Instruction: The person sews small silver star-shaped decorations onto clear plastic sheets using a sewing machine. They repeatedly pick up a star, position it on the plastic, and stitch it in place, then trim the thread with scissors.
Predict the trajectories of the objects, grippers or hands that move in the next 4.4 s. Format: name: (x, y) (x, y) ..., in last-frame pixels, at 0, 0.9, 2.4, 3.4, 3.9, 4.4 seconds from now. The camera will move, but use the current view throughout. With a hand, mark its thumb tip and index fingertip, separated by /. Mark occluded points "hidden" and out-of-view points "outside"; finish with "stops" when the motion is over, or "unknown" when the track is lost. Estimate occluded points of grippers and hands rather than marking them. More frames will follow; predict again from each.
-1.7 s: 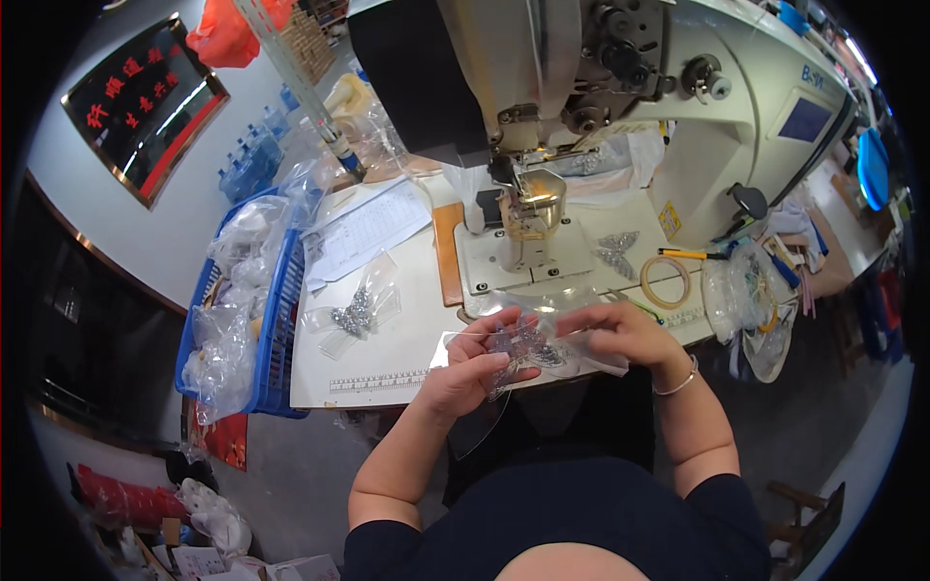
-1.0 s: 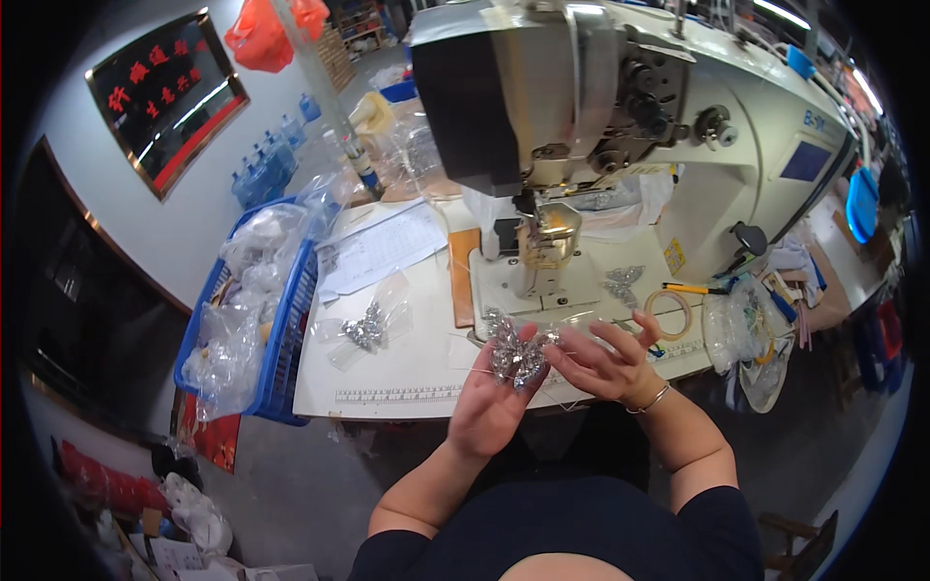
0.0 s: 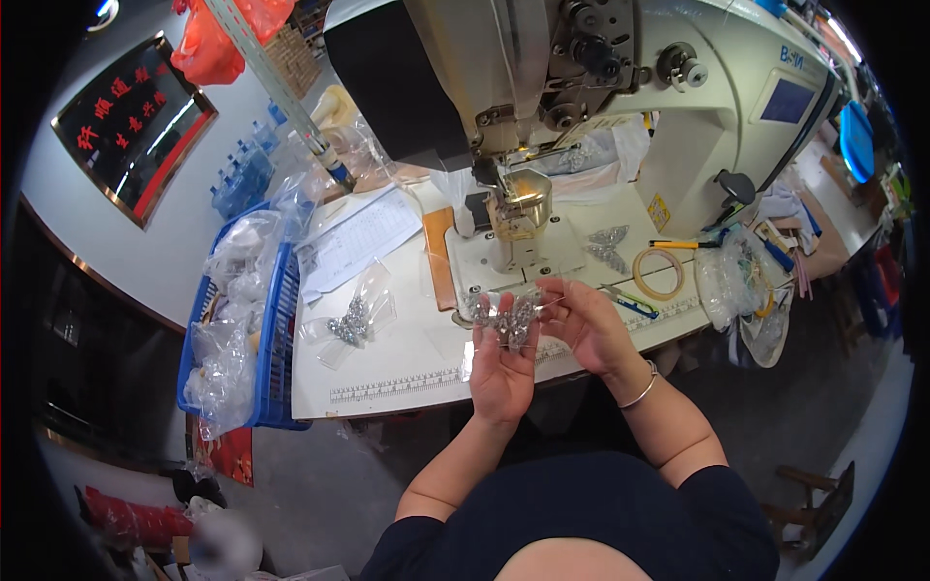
silver butterfly decoration on clear plastic bow: (504, 317) (525, 339) (526, 349) (508, 385) (510, 380) (521, 314)
left hand: (488, 332)/(486, 298) (499, 330)/(517, 298) (514, 346)/(510, 319) (502, 367)/(525, 356) (511, 356)/(528, 343) (500, 332)/(503, 271)
right hand: (560, 297)/(541, 284) (520, 332)/(525, 313) (509, 324)/(512, 319) (528, 370)/(522, 354) (533, 354)/(532, 344) (546, 293)/(554, 281)

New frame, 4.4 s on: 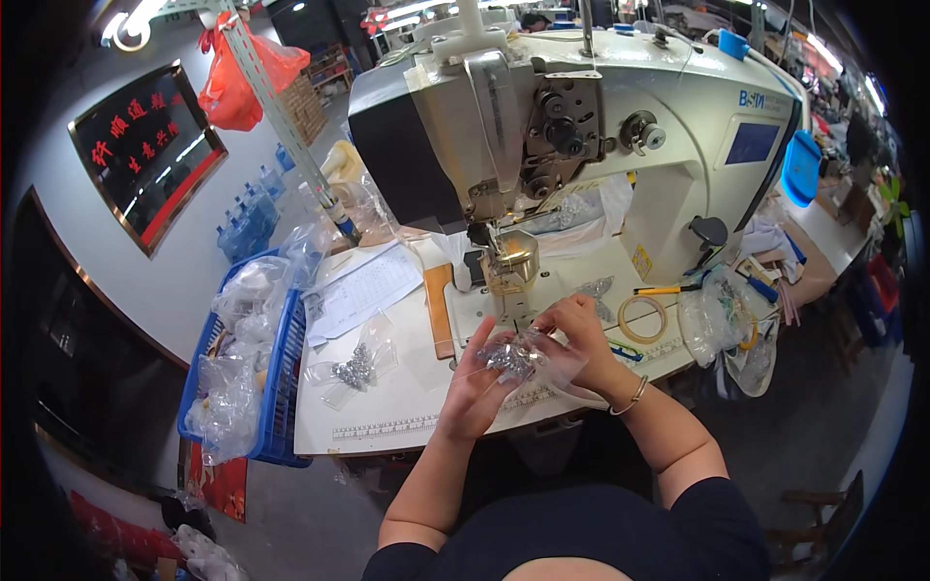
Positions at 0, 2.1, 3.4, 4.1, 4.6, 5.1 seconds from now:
silver butterfly decoration on clear plastic bow: (511, 359) (502, 264) (501, 351) (496, 382) (511, 385) (517, 389)
small green thread snips: (625, 350) hidden (609, 343) (519, 368) (572, 416) (541, 388)
left hand: (492, 373)/(496, 321) (480, 255)/(484, 234) (486, 358)/(482, 336) (489, 391)/(478, 369) (506, 413)/(519, 406) (516, 422)/(529, 417)
right hand: (535, 340)/(541, 329) (512, 247)/(513, 244) (606, 351)/(606, 328) (531, 379)/(535, 358) (584, 416)/(590, 402) (557, 396)/(557, 381)

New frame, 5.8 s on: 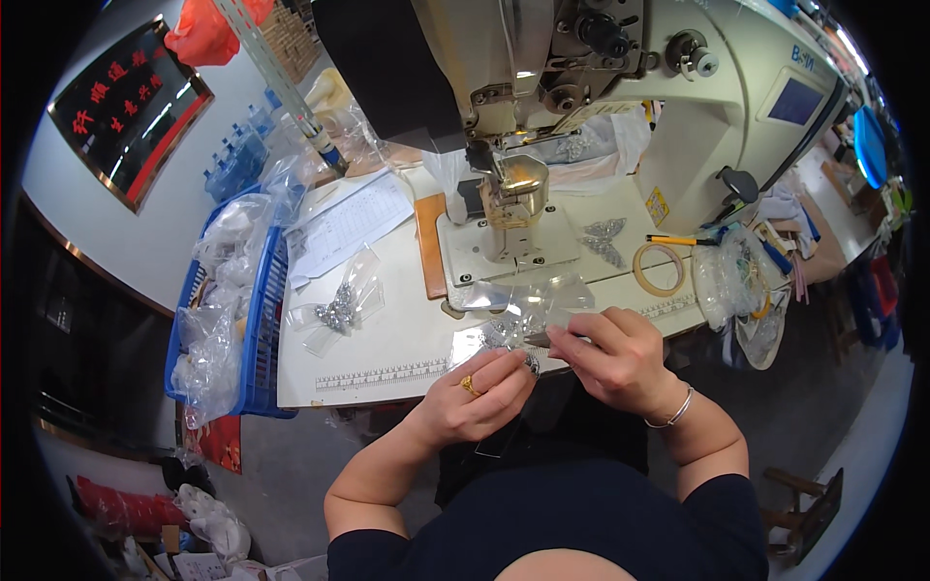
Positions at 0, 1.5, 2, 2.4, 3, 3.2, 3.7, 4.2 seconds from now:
silver butterfly decoration on clear plastic bow: (513, 343) (505, 351) (509, 350) (513, 362) (530, 408) (531, 408) (481, 334) (477, 353)
small green thread snips: (542, 340) (547, 377) (602, 326) (544, 345) (543, 378) (546, 371) (581, 264) hidden
left hand: (514, 381)/(525, 377) (508, 390)/(521, 392) (504, 383)/(516, 381) (502, 389)/(511, 392) (495, 417)/(495, 421) (495, 413)/(495, 420) (468, 356)/(457, 331) (442, 359)/(457, 331)
right hand: (566, 352)/(560, 331) (555, 360)/(536, 352) (571, 332)/(568, 319) (557, 358)/(539, 324) (552, 386)/(539, 378) (552, 384)/(538, 377) (584, 260)/(566, 248) (516, 385)/(522, 339)

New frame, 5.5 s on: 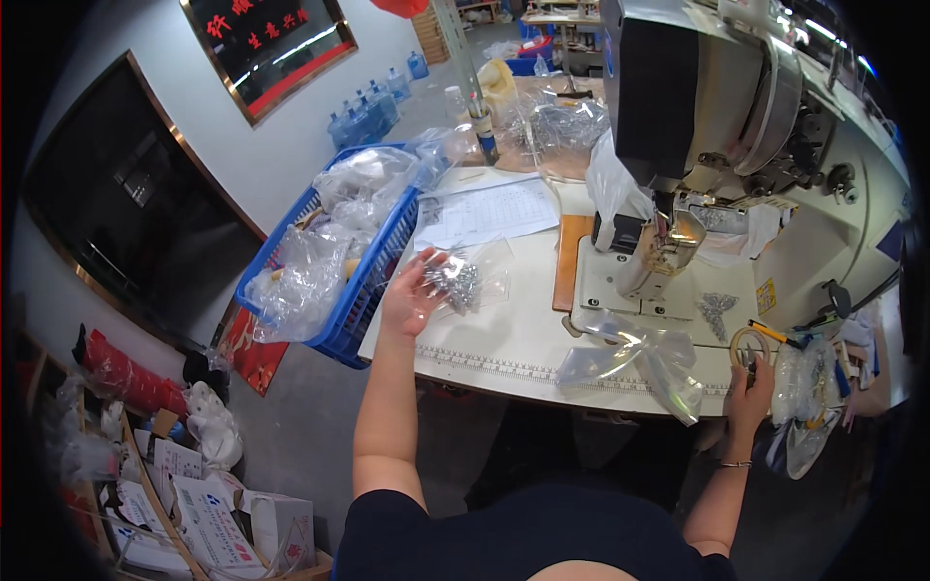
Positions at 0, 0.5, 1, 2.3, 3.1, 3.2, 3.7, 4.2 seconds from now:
small green thread snips: (750, 363) (750, 363) (751, 369) (773, 369) stops
silver butterfly decoration: (715, 312) (715, 312) (715, 312) (715, 312) (715, 312) (715, 311) (666, 366) (642, 372)
clear plastic bow piece: hidden hidden hidden (641, 349) (612, 437) (581, 405) (642, 405) (626, 387)
left hand: (413, 260)/(430, 251) (470, 259)/(443, 245) (468, 286)/(465, 249) (627, 351)/(633, 325) (588, 384)/(603, 378) (570, 364)/(577, 355) (630, 376)/(632, 372) (621, 370)/(620, 369)
right hand: (743, 369)/(756, 355) (745, 371)/(758, 356) (743, 372)/(755, 357) (662, 349)/(671, 331) (724, 320)/(730, 306) (719, 312)/(727, 292) (681, 359)/(681, 343) (648, 366)/(637, 367)

